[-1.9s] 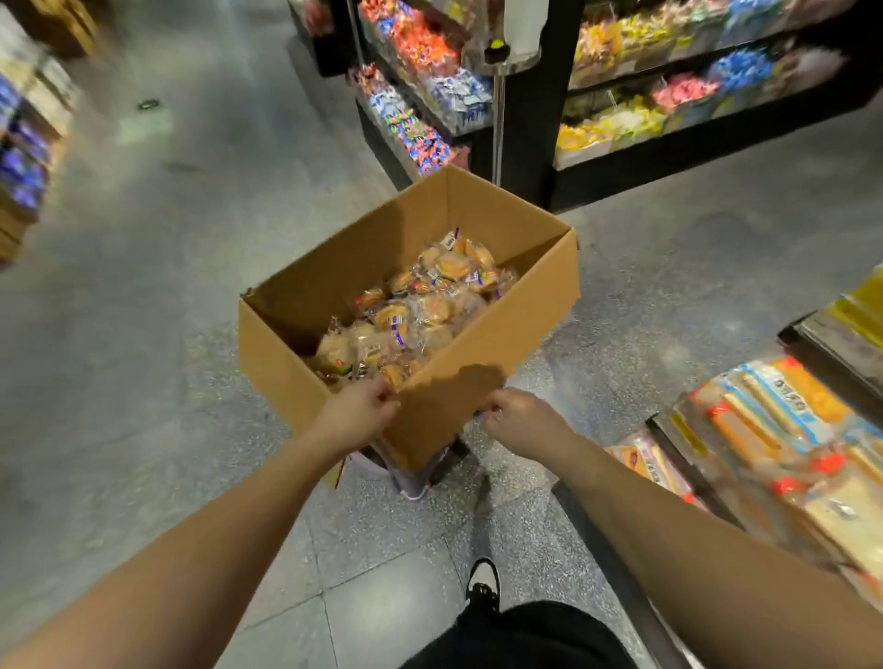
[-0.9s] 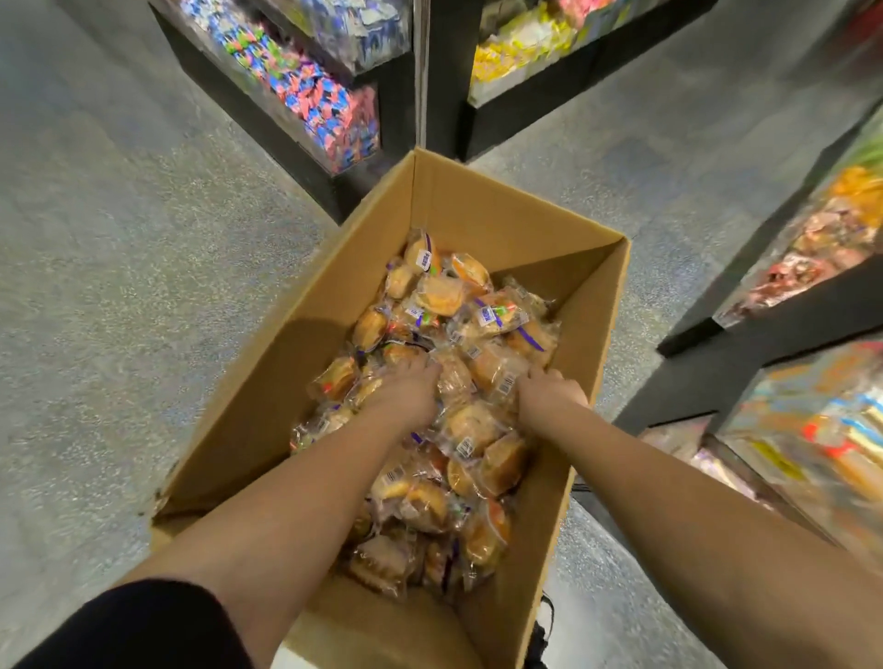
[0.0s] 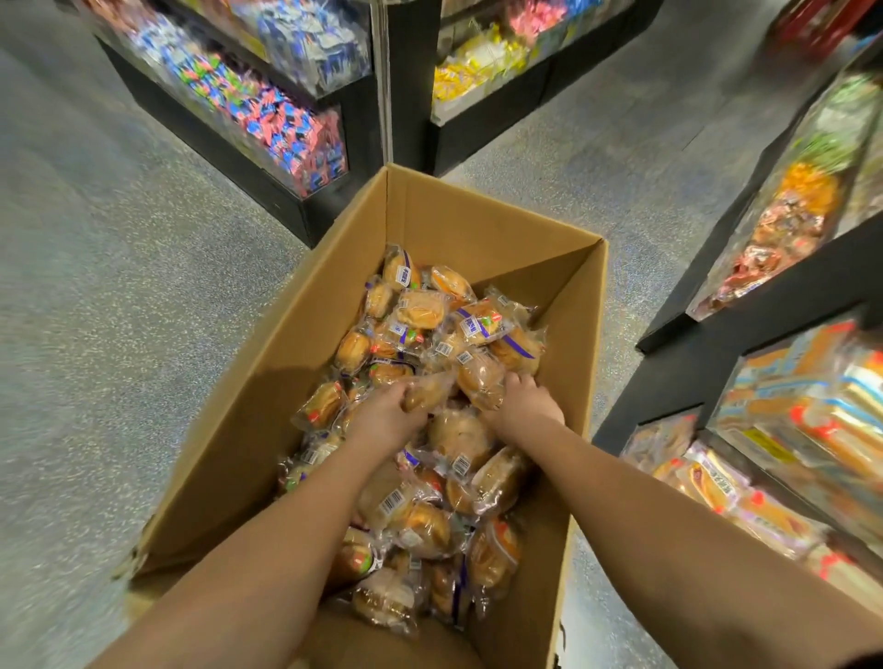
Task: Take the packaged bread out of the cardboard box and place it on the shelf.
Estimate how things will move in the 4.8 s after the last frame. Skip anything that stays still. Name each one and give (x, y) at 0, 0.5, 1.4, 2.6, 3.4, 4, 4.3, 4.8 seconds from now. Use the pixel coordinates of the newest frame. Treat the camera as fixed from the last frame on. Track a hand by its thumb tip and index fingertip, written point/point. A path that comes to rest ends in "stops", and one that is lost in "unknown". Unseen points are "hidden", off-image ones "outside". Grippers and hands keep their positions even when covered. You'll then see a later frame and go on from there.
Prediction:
purple-striped bread packet: (429, 390) (532, 490) outside outside outside outside outside outside
orange-striped bagel packet: (481, 378) (640, 484) outside outside outside outside outside outside
left hand: (426, 408)/(413, 387) (530, 500)/(537, 487) outside outside outside outside outside outside
right hand: (487, 409)/(510, 369) (669, 512)/(653, 476) unknown

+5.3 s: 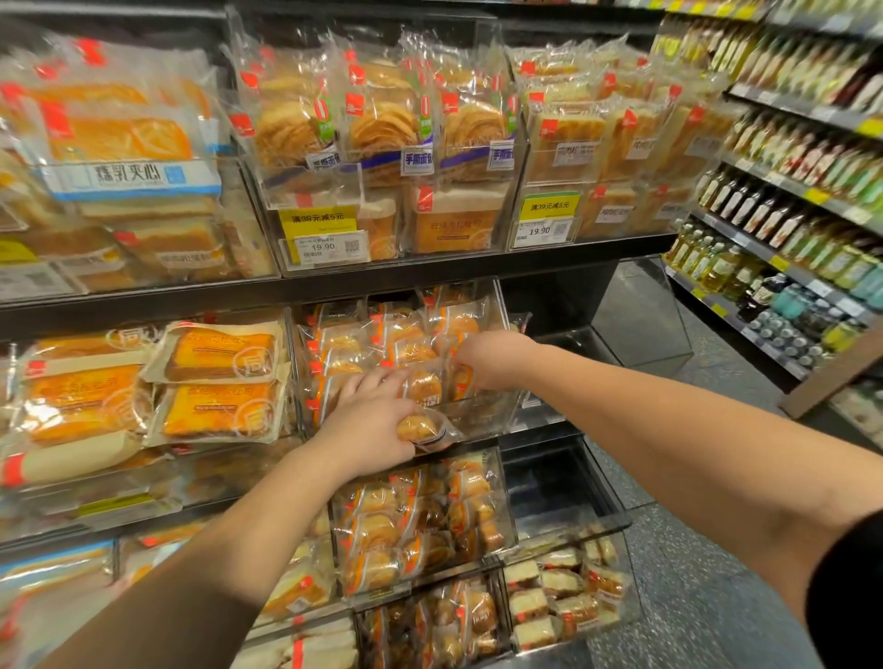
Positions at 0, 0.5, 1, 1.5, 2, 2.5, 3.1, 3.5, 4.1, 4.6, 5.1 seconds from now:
purple-striped bread packet: (425, 429) (441, 400) (585, 337) (621, 301) (597, 311) (558, 323) (558, 331) (555, 320) (551, 323) (567, 319) (608, 362)
orange-striped bagel packet: (464, 378) (479, 364) (478, 368) (477, 373) stops
purple-striped bread packet: hidden hidden hidden hidden (526, 327) (509, 331) (511, 329) (511, 328) (512, 327) (540, 320) (565, 363)
left hand: (417, 439)/(425, 409) (433, 412)/(423, 377) (584, 337)/(553, 314) (590, 311)/(584, 307) (542, 327)/(531, 327) (519, 332)/(505, 338) (520, 333)/(512, 338) (519, 335)/(512, 337) (514, 338)/(510, 339) (543, 326)/(537, 328) (419, 470)/(400, 460)
right hand: (478, 374)/(456, 361) (475, 365)/(464, 346) (584, 343)/(567, 320) (632, 298)/(611, 294) (603, 316)/(594, 304) (565, 319)/(551, 315) (556, 356)/(565, 353) (539, 340)/(540, 346) (537, 329)/(548, 334) (571, 326)/(575, 324) (506, 420)/(497, 396)

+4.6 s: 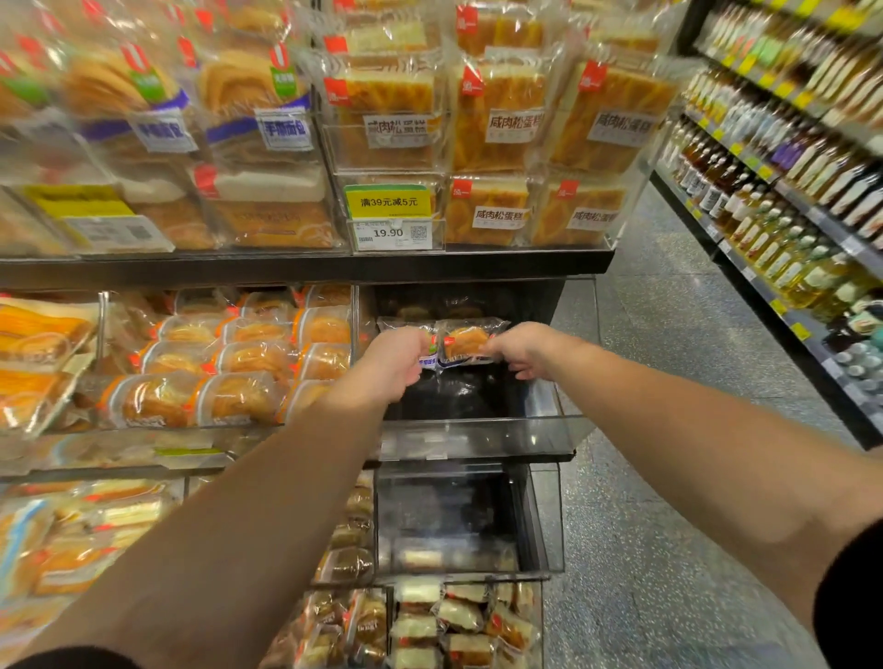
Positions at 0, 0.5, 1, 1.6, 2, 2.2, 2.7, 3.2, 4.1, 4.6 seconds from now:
purple-striped bread packet: (415, 341) (328, 422) hidden hidden hidden hidden hidden hidden hidden hidden
left hand: (425, 347)/(428, 346) (68, 530)/(87, 504) outside outside unknown
right hand: (478, 349)/(497, 345) (228, 481)/(259, 441) outside outside outside outside outside outside outside outside

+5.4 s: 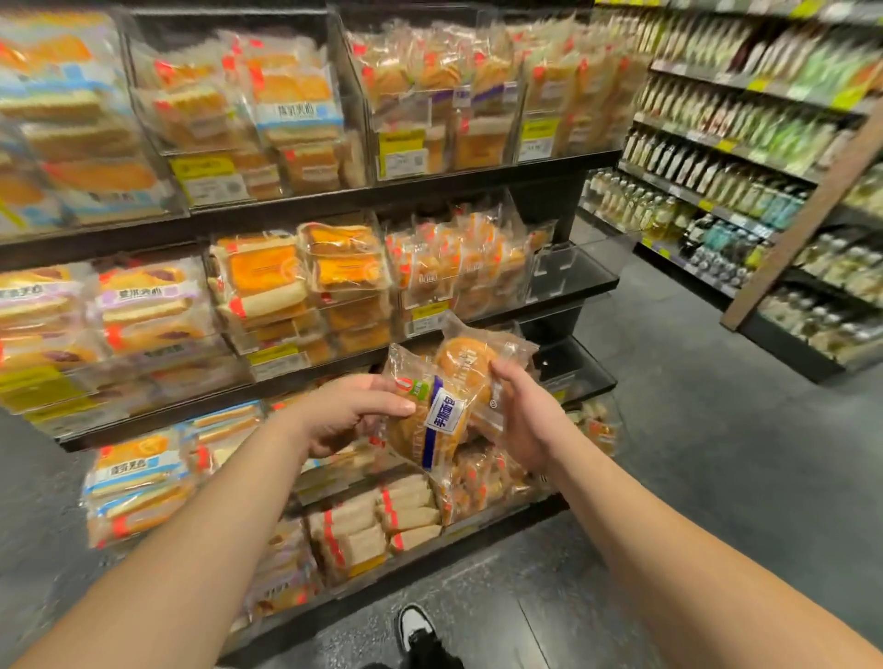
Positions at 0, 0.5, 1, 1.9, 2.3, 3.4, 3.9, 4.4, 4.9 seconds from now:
purple-striped bread packet: (425, 414) (418, 277) (404, 247) (372, 246) (371, 244) (553, 190) (575, 210) (538, 241) (522, 245)
orange-striped bagel packet: (476, 361) (462, 269) (446, 228) (401, 227) (395, 228) (402, 224) stops
left hand: (417, 432)/(422, 410) (421, 263)/(419, 282) (406, 239)/(396, 250) (367, 240)/(367, 240) (364, 241)/(367, 239) (546, 192)/(539, 189) (572, 210)/(554, 199) (541, 246)/(538, 259) (538, 250)/(531, 260)
right hand: (485, 364)/(463, 372) (459, 279)/(456, 278) (449, 220)/(451, 233) (402, 222)/(404, 225) (395, 218)/(390, 221) (564, 202)/(552, 194) (580, 216)/(573, 213) (538, 252)/(530, 247) (525, 256)/(533, 262)

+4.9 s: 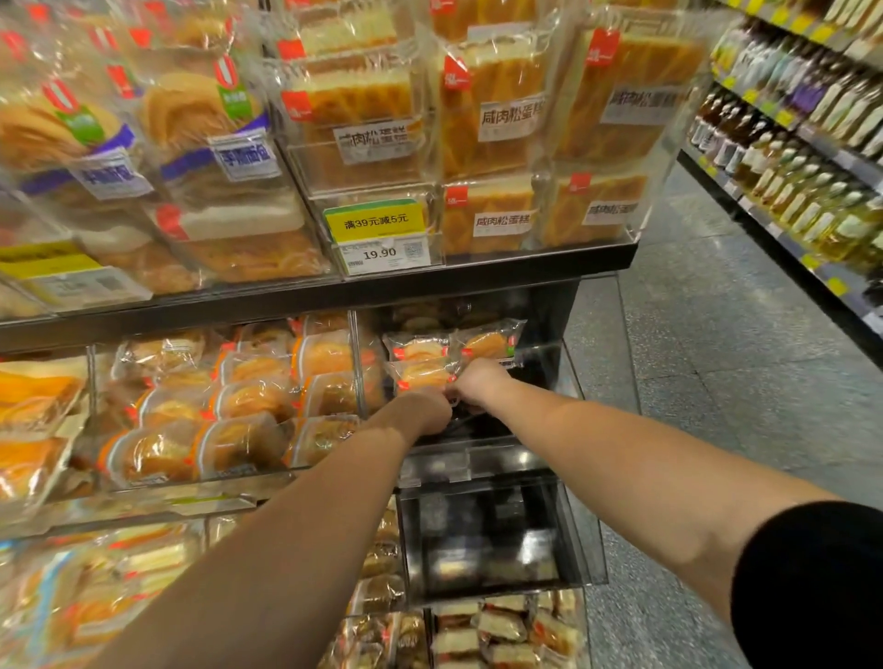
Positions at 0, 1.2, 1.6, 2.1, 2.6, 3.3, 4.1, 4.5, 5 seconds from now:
purple-striped bread packet: (424, 377) (410, 405) (410, 405) hidden hidden hidden hidden hidden hidden
left hand: (435, 403)/(434, 407) (272, 456)/(308, 446) outside outside outside outside outside outside outside
right hand: (437, 387)/(460, 392) (371, 425)/(374, 420) outside outside outside outside outside outside outside

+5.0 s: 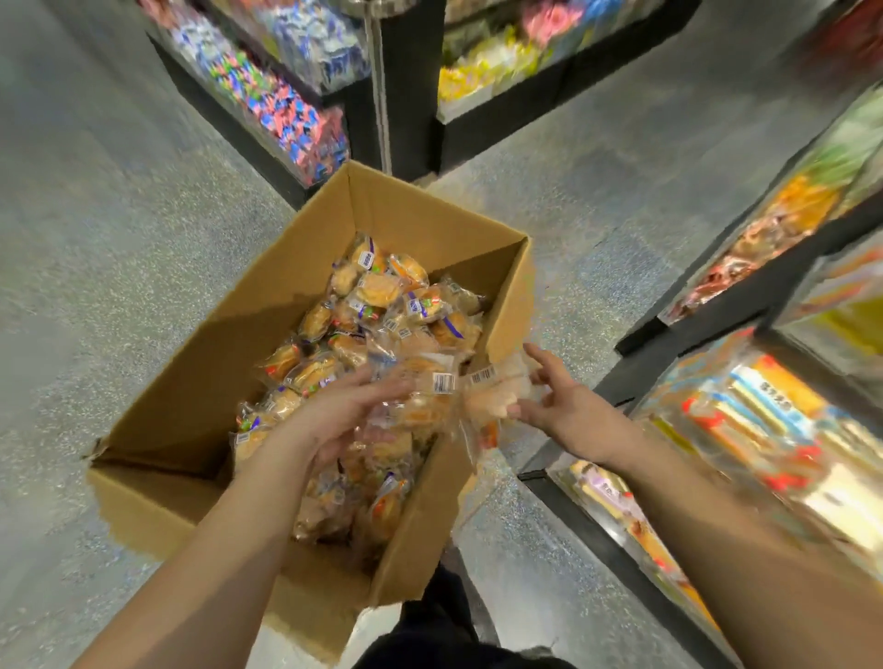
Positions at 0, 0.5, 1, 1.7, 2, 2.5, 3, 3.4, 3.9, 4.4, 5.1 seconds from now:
purple-striped bread packet: (421, 392) (828, 570) outside outside outside outside outside outside outside outside outside
orange-striped bagel packet: (494, 395) outside outside outside outside outside outside outside outside outside outside
left hand: (416, 392)/(390, 371) (816, 590)/(832, 545) outside outside outside outside outside outside outside outside outside
right hand: (506, 404)/(521, 340) outside outside outside outside outside outside outside outside outside outside

